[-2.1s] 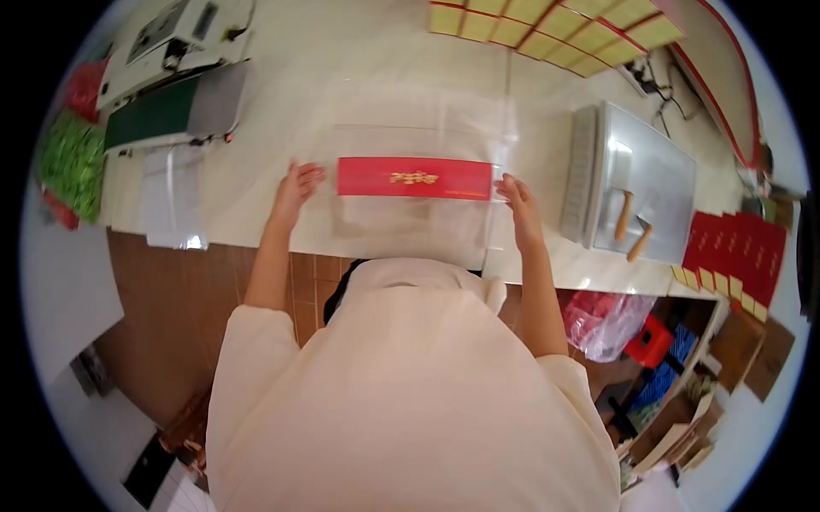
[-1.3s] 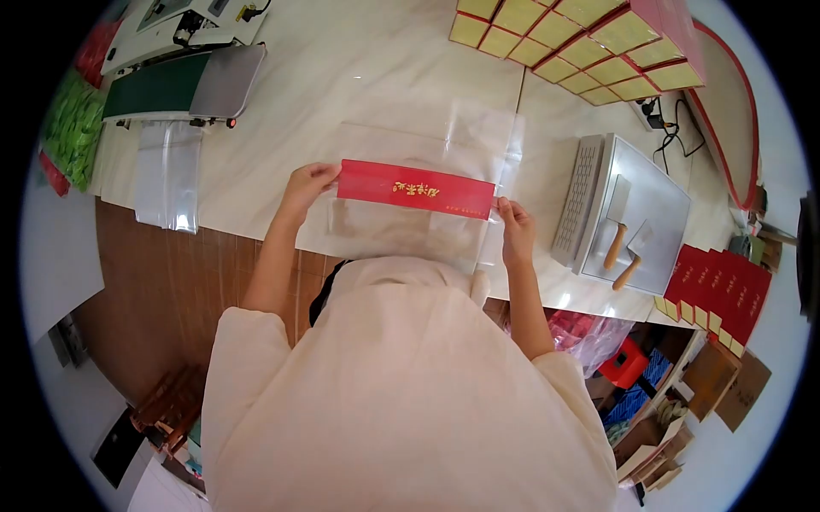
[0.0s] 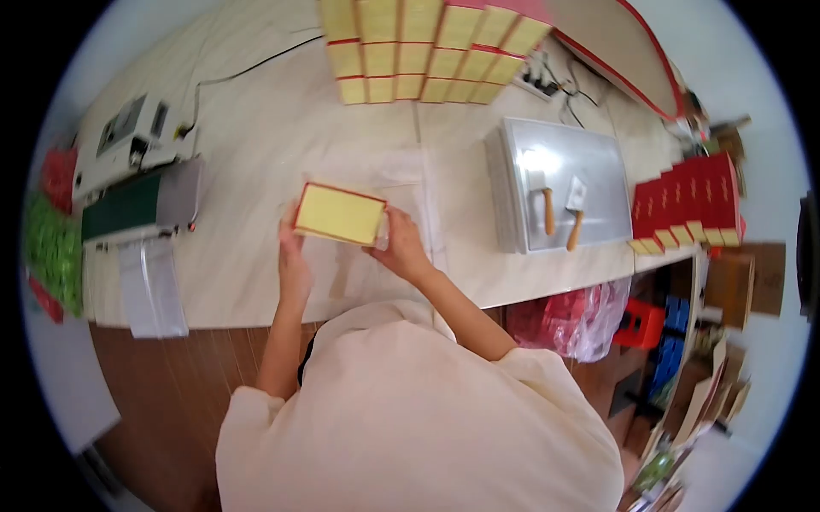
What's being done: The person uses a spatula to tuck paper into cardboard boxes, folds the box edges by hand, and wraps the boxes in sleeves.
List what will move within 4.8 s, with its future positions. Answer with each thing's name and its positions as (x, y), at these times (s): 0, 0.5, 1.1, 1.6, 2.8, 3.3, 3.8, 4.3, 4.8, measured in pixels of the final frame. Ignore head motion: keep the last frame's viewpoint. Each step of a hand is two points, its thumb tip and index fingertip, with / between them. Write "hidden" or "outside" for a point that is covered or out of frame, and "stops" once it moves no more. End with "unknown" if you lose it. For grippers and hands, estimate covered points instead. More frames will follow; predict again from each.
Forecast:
red box with gold ends: (340, 215) (352, 211) (341, 203) (343, 206) (349, 210) (350, 213) (355, 210) (349, 214) (353, 217)
metal spatula with wooden handle: (578, 210) (576, 205) (510, 189) (431, 238) (377, 228) (410, 239) (382, 242) (378, 208) (388, 202)
left hand: (267, 234)/(285, 203) (338, 195)/(332, 190) (404, 227)/(377, 218) (352, 209)/(342, 217) (345, 215)/(334, 214) (343, 213)/(334, 212) (334, 207)/(339, 202) (337, 198)/(336, 190) (353, 202)/(346, 201)
right hand: (366, 249)/(379, 205) (571, 214)/(586, 210) (533, 217)/(534, 216) (465, 253)/(472, 242) (419, 251)/(425, 243) (457, 262)/(463, 248) (430, 259)/(436, 245) (431, 229)/(435, 216) (429, 223)/(436, 222)

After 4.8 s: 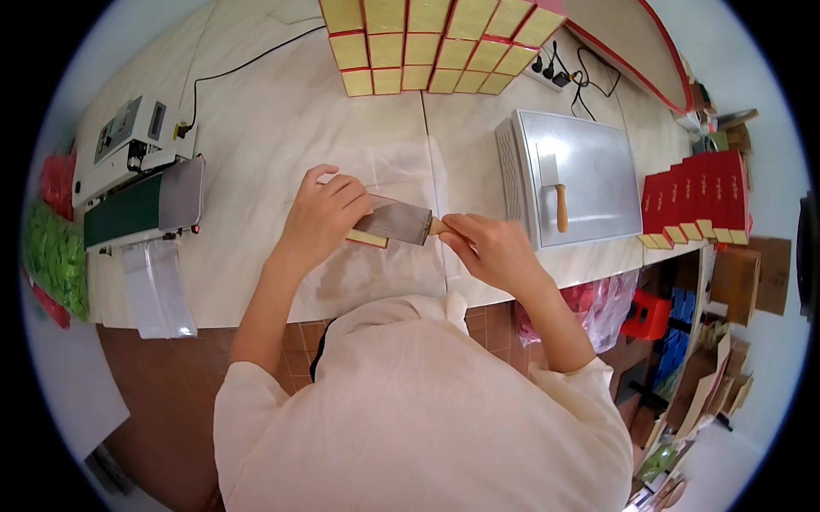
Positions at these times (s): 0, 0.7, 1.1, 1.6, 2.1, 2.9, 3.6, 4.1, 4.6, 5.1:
red box with gold ends: (365, 224) (349, 218) (355, 202) (453, 205) (376, 229) (335, 235) (325, 231) stops
metal spatula with wooden handle: (407, 224) (564, 205) (581, 206) stops
metal spatula with wooden handle: (556, 186) (556, 186) (556, 186) (556, 186) (556, 186) (552, 185) (448, 242) (405, 267) (374, 242) (380, 238)
left hand: (365, 211)/(358, 210) (293, 210)/(273, 171) (344, 225)/(322, 178) (436, 241)/(421, 214) (309, 217)/(340, 193) (332, 233)/(332, 243) (352, 241)/(342, 243) (330, 234)/(324, 230) (317, 233)/(317, 230) (320, 236)/(323, 233)
right hand: (446, 233)/(452, 232) (578, 216)/(573, 214) (583, 219)/(585, 220) (412, 252)/(457, 210) (390, 268)/(418, 220) (553, 197)/(566, 193) (489, 264)/(493, 250) (442, 287)/(447, 271) (415, 262)/(418, 246) (420, 253)/(419, 239)

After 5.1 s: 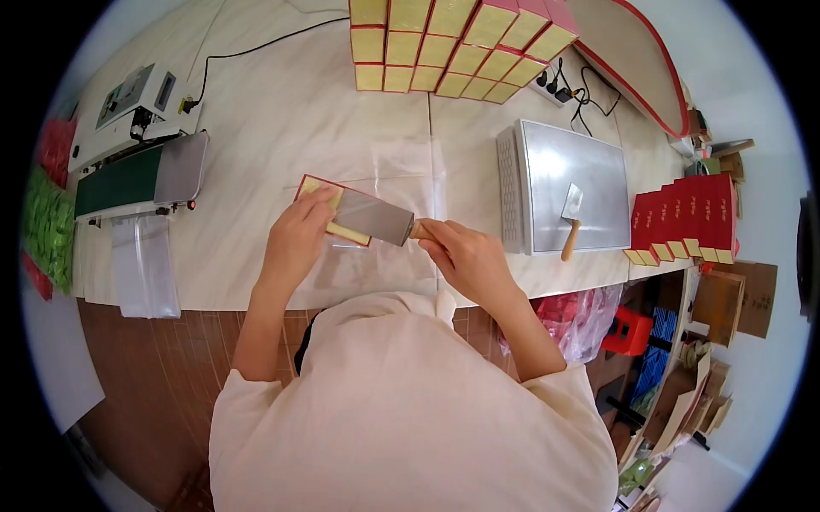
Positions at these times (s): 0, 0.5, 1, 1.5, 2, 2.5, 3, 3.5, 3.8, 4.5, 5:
metal spatula with wooden handle: (388, 223) (424, 208) (365, 218) (356, 230) (348, 224) (353, 229) (411, 240) (352, 254) (358, 232) (400, 241) (332, 216)
left hand: (326, 218)/(329, 214) (325, 219)/(325, 212) (304, 234)/(319, 209) (338, 232)/(337, 227) (326, 257)/(331, 218) (341, 228)/(339, 226) (342, 218)/(336, 216) (341, 210)/(333, 199) (291, 174)/(306, 165) (261, 184)/(309, 161) (262, 193)/(319, 170)
right hand: (425, 242)/(426, 227) (458, 235)/(460, 220) (402, 245)/(401, 227) (391, 245)/(391, 233) (394, 233)/(393, 226) (388, 245)/(389, 236) (454, 250)/(451, 240) (396, 257)/(393, 247) (402, 239)/(401, 227) (444, 257)/(445, 245) (376, 227)/(377, 214)

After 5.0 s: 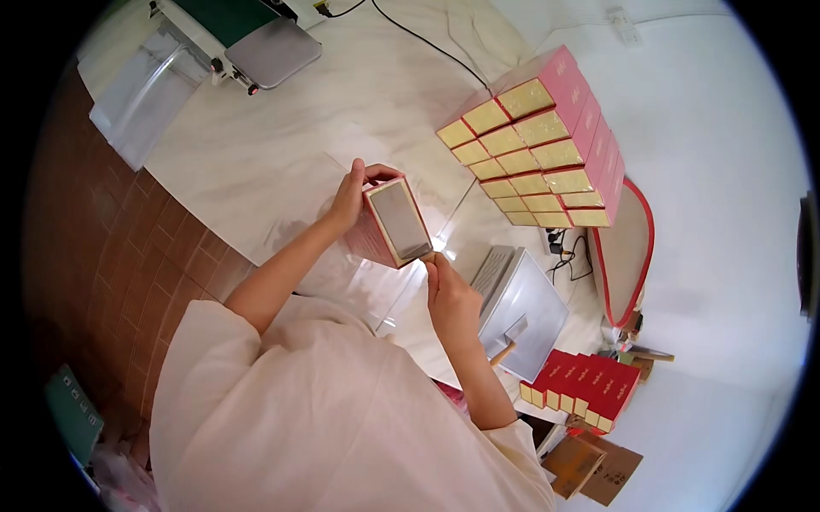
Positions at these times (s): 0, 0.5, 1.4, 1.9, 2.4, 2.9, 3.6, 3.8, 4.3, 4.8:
red box with gold ends: (391, 223) (391, 223) (388, 220) (388, 220) (387, 212) (376, 202) (388, 231) (394, 232) (400, 243) (417, 251)
metal spatula with wooden handle: (406, 230) (406, 230) (515, 275) (516, 310) (518, 310) (518, 310) (518, 310) (518, 310) (524, 315) (518, 310)
left hand: (356, 157)/(400, 180) (357, 157)/(397, 179) (326, 167)/(349, 173) (316, 183)/(331, 185) (330, 233)/(338, 246) (315, 145)/(371, 150) (401, 218)/(401, 175) (417, 211)/(429, 190) (434, 247)/(444, 246) (465, 236)/(453, 231)
right hand: (429, 265)/(434, 255) (425, 265)/(432, 258) (519, 291)/(502, 290) (508, 310)/(509, 315) (364, 218)/(397, 174) (397, 290)/(440, 248) (418, 252)/(438, 236) (442, 249)/(444, 249) (513, 328)/(515, 327) (501, 345)/(506, 350)

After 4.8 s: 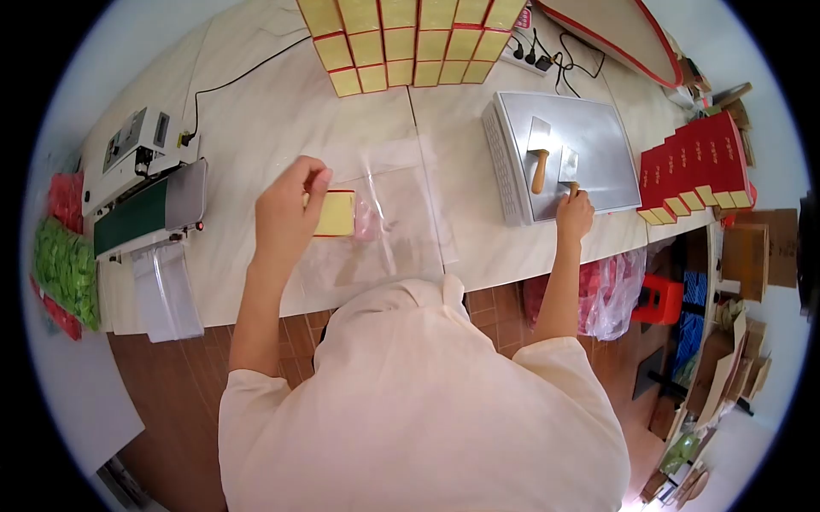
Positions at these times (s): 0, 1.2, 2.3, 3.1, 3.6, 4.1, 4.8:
red box with gold ends: (329, 214) (321, 213) (311, 215) (314, 216) (316, 215) (322, 216) (315, 218)
metal spatula with wooden handle: (570, 178) (397, 219) (384, 217) (357, 222) (358, 224) (398, 227) (357, 214)
left hand: (326, 171)/(321, 177) (328, 208)/(320, 202) (323, 241)/(316, 231) (319, 245)/(313, 234) (323, 224)/(312, 224) (322, 216)/(312, 214) (317, 199)/(311, 184)
right hand: (565, 195)/(576, 195) (433, 229)/(434, 215) (421, 226)/(422, 217) (388, 230)/(396, 224) (387, 241)/(396, 231) (433, 240)/(439, 228) (391, 218)/(399, 209)

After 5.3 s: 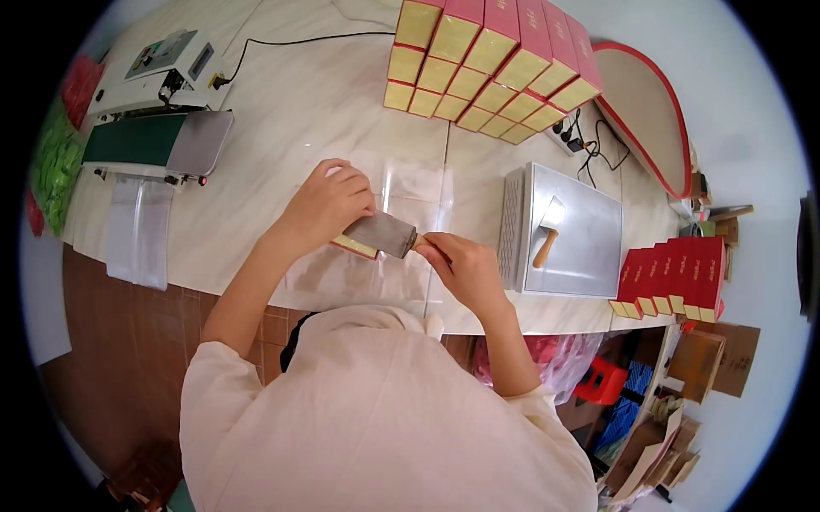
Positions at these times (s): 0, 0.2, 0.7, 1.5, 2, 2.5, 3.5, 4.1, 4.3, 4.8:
red box with gold ends: (355, 230) (351, 234) (348, 228) (423, 205) (460, 242) (367, 227) (369, 206) stops
metal spatula with wooden handle: (393, 236) (393, 237) (480, 241) (568, 259) stops
metal spatula with wooden handle: (551, 228) (551, 228) (551, 228) (551, 228) (551, 228) (551, 228) (490, 217) (424, 255) (415, 245) (412, 229)
left hand: (366, 214)/(363, 208) (359, 223)/(355, 222) (301, 208)/(275, 151) (412, 228)/(378, 186) (412, 250)/(397, 220) (308, 214)/(324, 194) (391, 234)/(380, 229) (361, 209)/(360, 200) (354, 213)/(357, 205) (358, 210)/(361, 207)
right hand: (418, 248)/(428, 245) (418, 245)/(429, 242) (516, 253)/(512, 254) (534, 263)/(553, 256) (440, 262)/(483, 241) (358, 263)/(390, 215) (509, 240)/(512, 238) (455, 279)/(464, 268) (445, 268)/(454, 259) (443, 255)/(450, 246)

